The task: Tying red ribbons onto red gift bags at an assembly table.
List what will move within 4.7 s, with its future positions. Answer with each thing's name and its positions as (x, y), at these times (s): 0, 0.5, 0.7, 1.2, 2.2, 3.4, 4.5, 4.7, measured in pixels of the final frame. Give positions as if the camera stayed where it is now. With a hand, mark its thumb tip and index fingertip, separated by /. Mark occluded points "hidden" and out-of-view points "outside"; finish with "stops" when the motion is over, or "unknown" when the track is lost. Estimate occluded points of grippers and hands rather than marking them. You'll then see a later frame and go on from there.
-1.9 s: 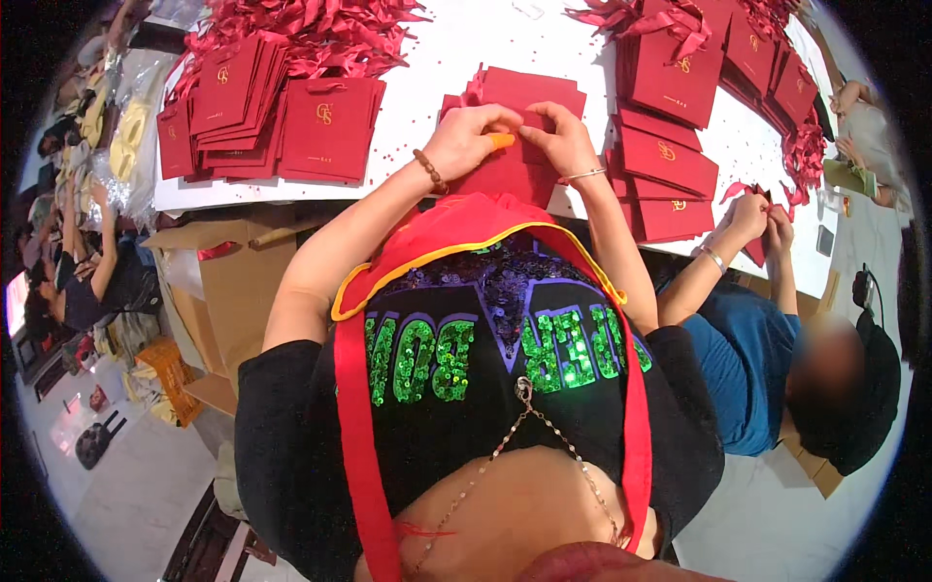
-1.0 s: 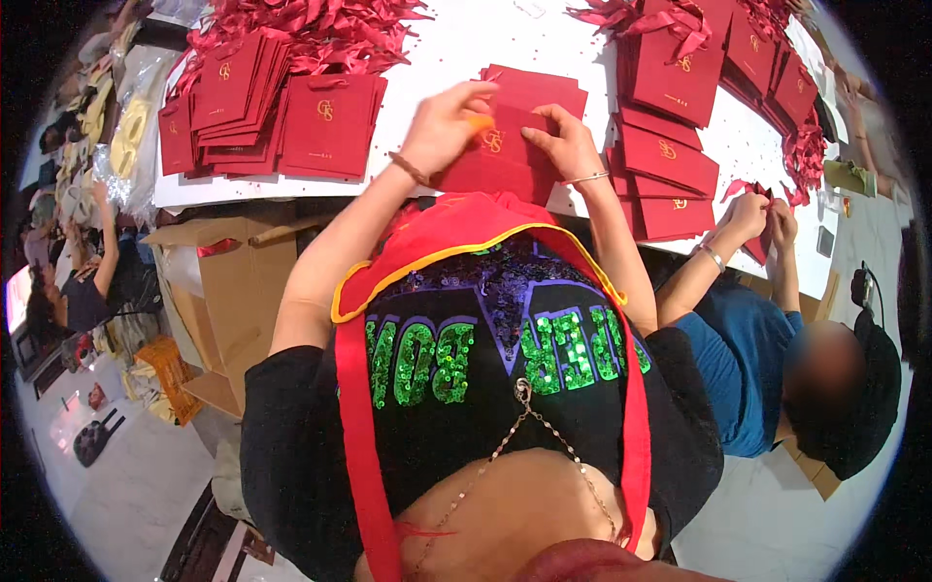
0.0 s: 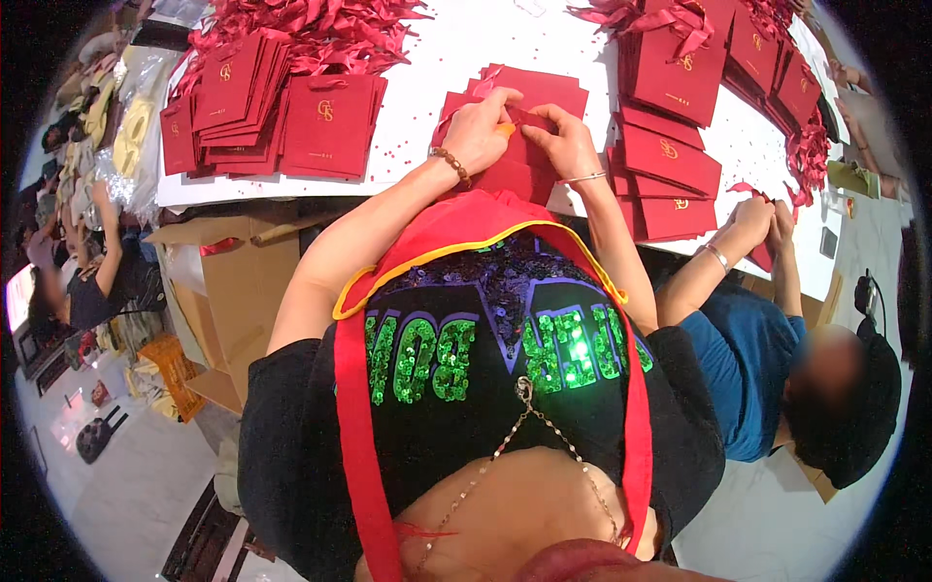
red gift bag with gold logo: (502, 153) (504, 152) (505, 153) (502, 154) (500, 158) (502, 160) (507, 157) (487, 166)
left hand: (506, 124)/(514, 98) (509, 125)/(522, 96) (512, 121)/(532, 93) (508, 123)/(522, 92) (505, 129)/(513, 116) (507, 127)/(512, 124) (499, 124)/(510, 117) (486, 134)/(498, 124)
right hand: (526, 129)/(533, 114) (528, 130)/(536, 115) (527, 130)/(533, 114) (526, 128)/(525, 110) (525, 128)/(529, 118) (521, 129)/(526, 112) (521, 130)/(516, 118) (511, 136)/(507, 128)

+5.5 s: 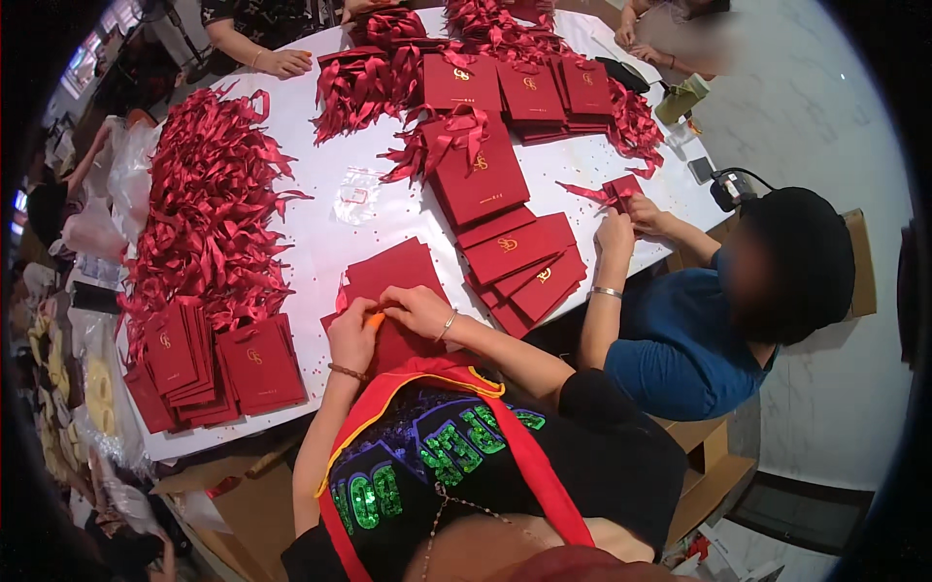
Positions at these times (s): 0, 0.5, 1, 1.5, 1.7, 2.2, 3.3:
red gift bag with gold logo: (387, 342) (373, 346) (378, 338) (377, 336) (374, 339) (374, 340) (365, 319)
red satin ribbon: (344, 295) (366, 344) (371, 335) (366, 346) (366, 348) (369, 345) (365, 282)
left hand: (376, 316)/(374, 309) (364, 309)/(365, 314) (356, 280)/(363, 285) (325, 261)/(325, 264) (352, 272)/(340, 277) (338, 277)/(337, 268) (286, 245)/(306, 236)
right hand: (387, 311)/(383, 301) (379, 318)/(375, 309) (383, 316)/(381, 307) (390, 306)/(389, 296) (390, 308)/(389, 297) (392, 307)/(390, 294) (390, 309)/(391, 276)

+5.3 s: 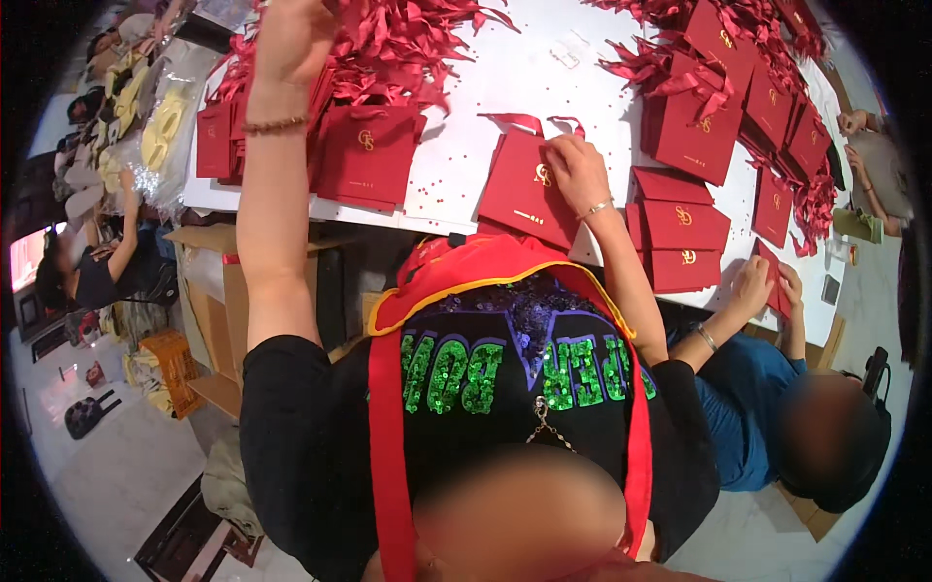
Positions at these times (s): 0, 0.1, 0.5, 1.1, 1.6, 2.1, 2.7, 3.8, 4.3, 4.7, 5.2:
red satin ribbon: (521, 121) (525, 122) (515, 123) (509, 129) (505, 128) (506, 128) (516, 128) (544, 127) (503, 129) (551, 132) (555, 132)
red satin ribbon: hidden (425, 124) (430, 158) (436, 161) (432, 158) (433, 158) (432, 162) (485, 170) (495, 162) (481, 125) (528, 122)
left hand: outside (389, 14)/(407, 4) (515, 151)/(514, 148) (513, 156)/(513, 150) (512, 154)/(512, 148) (511, 153)/(512, 147) (514, 158)/(518, 138) (515, 93)/(518, 102) (450, 170)/(458, 158) (400, 89)/(429, 65) (523, 147)/(522, 144)
right hand: (552, 153)/(551, 144) (551, 153)/(551, 142) (535, 162)/(542, 145) (527, 163)/(526, 145) (525, 162)/(523, 144) (526, 163)/(525, 144) (531, 162)/(530, 148) (514, 170)/(512, 157) (524, 157)/(532, 142) (526, 161)/(536, 146) (530, 166)/(541, 147)

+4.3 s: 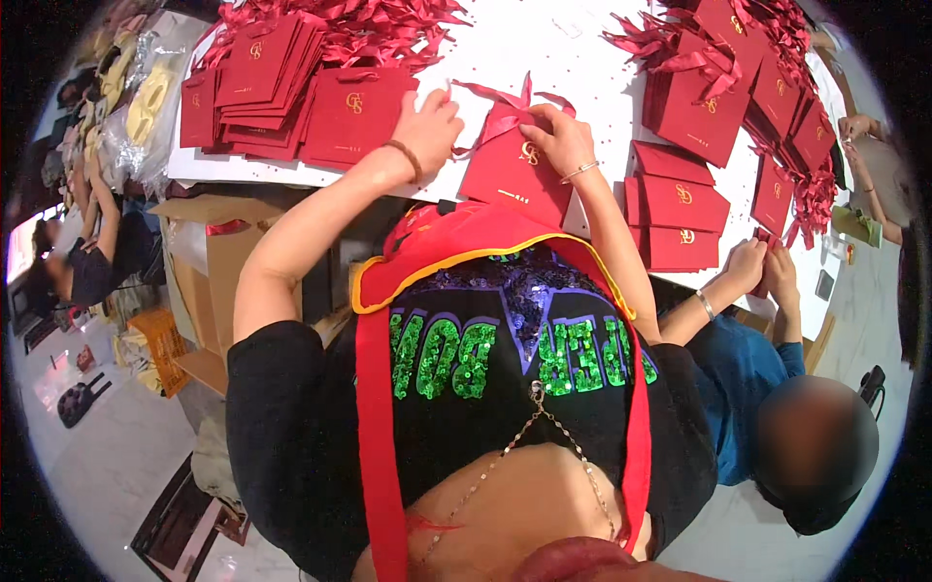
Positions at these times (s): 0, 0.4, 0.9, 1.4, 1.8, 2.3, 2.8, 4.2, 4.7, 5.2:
red gift bag with gold logo: (521, 163) (524, 166) (524, 167) (527, 167) (528, 172) (528, 174) (527, 175) (497, 162) (491, 161) (503, 141)
red satin ribbon: (502, 96) (553, 102) (558, 102) (575, 112) (557, 106) (556, 105) (553, 105) (543, 109) (539, 107) (529, 106)
red satin ribbon: (492, 129) (481, 88) (529, 90) (507, 92) (491, 92) (490, 90) (489, 91) (472, 147) (466, 148) (478, 145)
left hand: (445, 136)/(454, 124) (395, 48)/(428, 24) (522, 115)/(522, 113) (540, 125)/(545, 113) (535, 132)/(539, 125) (541, 131)/(533, 128) (540, 134)/(535, 131) (522, 52)/(519, 62) (505, 84)/(514, 86) (530, 85)/(517, 84)
right hand: (523, 126)/(532, 111) (525, 130)/(536, 115) (529, 135)/(541, 117) (559, 145)/(571, 140) (550, 145)/(553, 132) (550, 142)/(551, 131) (548, 142)/(550, 131) (540, 152)/(540, 135) (539, 150)/(539, 133) (523, 155)/(546, 115)

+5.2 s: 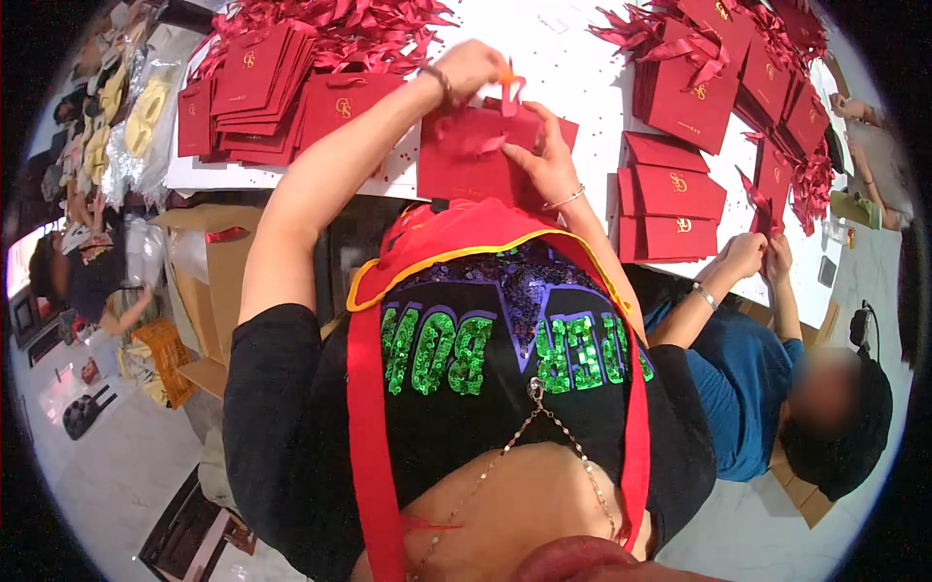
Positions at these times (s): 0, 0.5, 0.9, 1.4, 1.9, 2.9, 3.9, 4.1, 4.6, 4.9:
red gift bag with gold logo: (488, 137) (488, 127) (483, 126) (353, 118) (331, 103) stops
red gift bag with gold logo: hidden (500, 179) (500, 179) (500, 179) (500, 179) (500, 179) (508, 154) (507, 156) stops
red satin ribbon: (511, 99) (513, 87) (502, 83) (363, 76) (355, 73) (337, 66) stops
red satin ribbon: (463, 143) (543, 76) (539, 72) hidden hidden hidden hidden hidden hidden hidden
red satin ribbon: hidden hidden hidden hidden hidden hidden (443, 76) (420, 112) stops
left hand: (511, 79)/(499, 80) (451, 61)/(448, 56) (462, 88)/(437, 64) (331, 92)/(328, 67) (353, 43)/(358, 29) (435, 33)/(439, 26) (447, 99)/(450, 103) (493, 135)/(488, 136) (498, 131)/(491, 131) (499, 130)/(494, 131)
right hand: (508, 148)/(528, 107) (532, 126)/(545, 102) (542, 95)/(543, 92) (572, 97)/(569, 89) (531, 127)/(538, 110) (509, 144)/(519, 117) (509, 135)/(523, 121) (512, 136)/(517, 119) stops

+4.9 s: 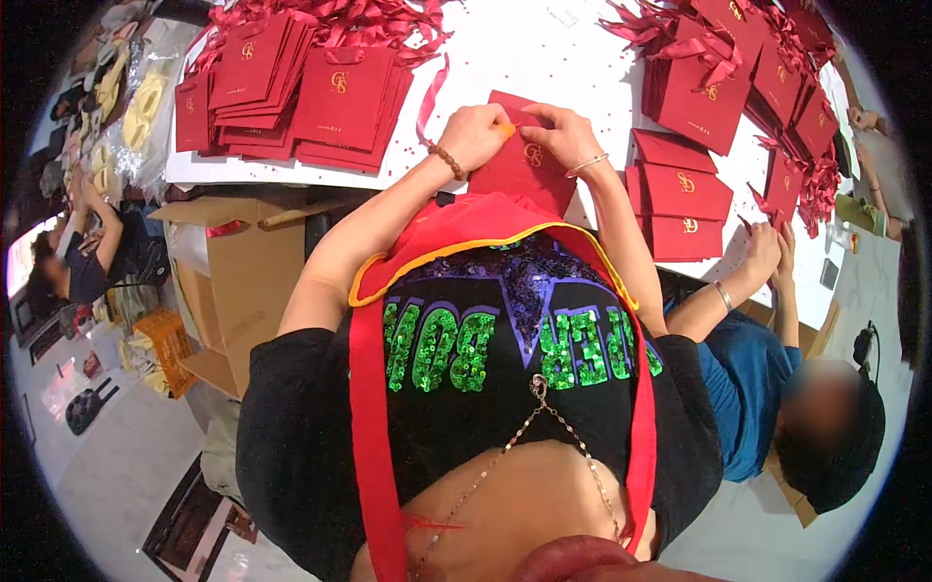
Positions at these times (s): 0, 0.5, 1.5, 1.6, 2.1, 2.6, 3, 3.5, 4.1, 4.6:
red gift bag with gold logo: (526, 166) (528, 168) (516, 164) (518, 164) (516, 160) (520, 162) (503, 157) (513, 161) stops
red satin ribbon: (428, 105) (430, 104) (467, 146) (468, 145) (472, 123) (478, 115) (496, 100) stops
left hand: (508, 125)/(502, 124) (513, 122)/(503, 121) (502, 109)/(497, 107) (506, 113)/(499, 115) (505, 54)/(501, 56) (461, 55)/(452, 51) (505, 94)/(509, 88) (519, 130)/(522, 124) (526, 130)/(524, 128) (531, 131)/(532, 117)
right hand: (523, 131)/(522, 115) (526, 129)/(526, 112) (521, 134)/(522, 117) (519, 135)/(520, 118) (515, 131)/(518, 116) (520, 127)/(527, 109) (521, 130)/(530, 112) (539, 137)/(550, 122) (539, 136)/(548, 123) (541, 136)/(543, 125)

